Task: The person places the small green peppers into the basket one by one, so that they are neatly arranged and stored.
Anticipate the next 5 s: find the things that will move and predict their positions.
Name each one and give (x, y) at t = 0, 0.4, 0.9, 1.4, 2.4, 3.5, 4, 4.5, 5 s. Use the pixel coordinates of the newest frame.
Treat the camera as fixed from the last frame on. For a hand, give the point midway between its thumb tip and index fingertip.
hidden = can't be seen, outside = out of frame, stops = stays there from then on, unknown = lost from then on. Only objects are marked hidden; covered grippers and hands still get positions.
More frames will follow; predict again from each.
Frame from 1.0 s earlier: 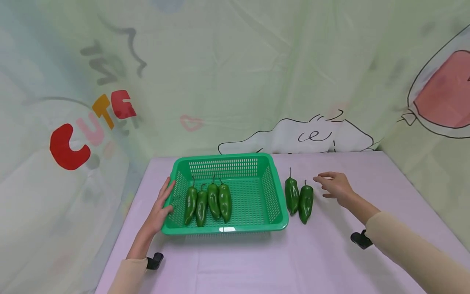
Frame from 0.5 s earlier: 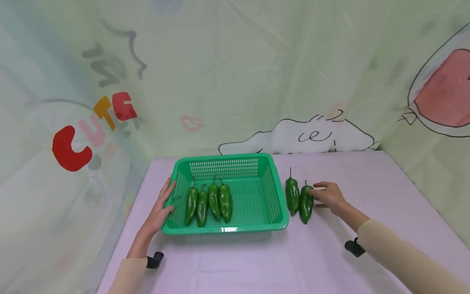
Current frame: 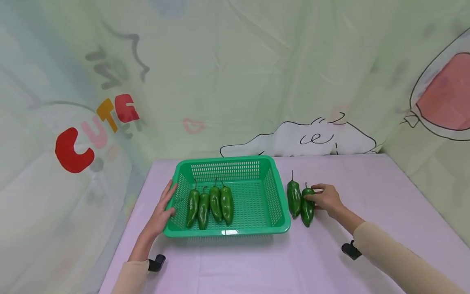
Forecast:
small green pepper: (308, 206) (310, 195) (294, 175) (256, 180) (235, 197) (237, 204) stops
right hand: (321, 192) (323, 180) (307, 160) (267, 165) (244, 181) (244, 181) (265, 154) (306, 158) (309, 180)

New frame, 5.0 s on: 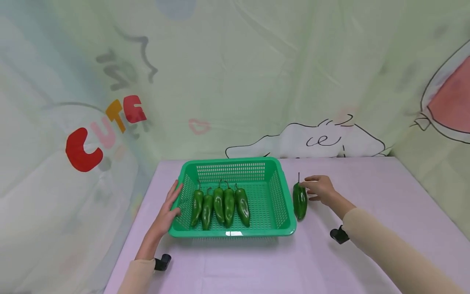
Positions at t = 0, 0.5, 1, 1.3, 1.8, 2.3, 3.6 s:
small green pepper: (300, 201) (299, 200) (300, 196) (305, 191) (304, 173) (279, 178) (247, 196)
right hand: (314, 182) (312, 186) (311, 183) (315, 175) (313, 156) (289, 160) (260, 180)

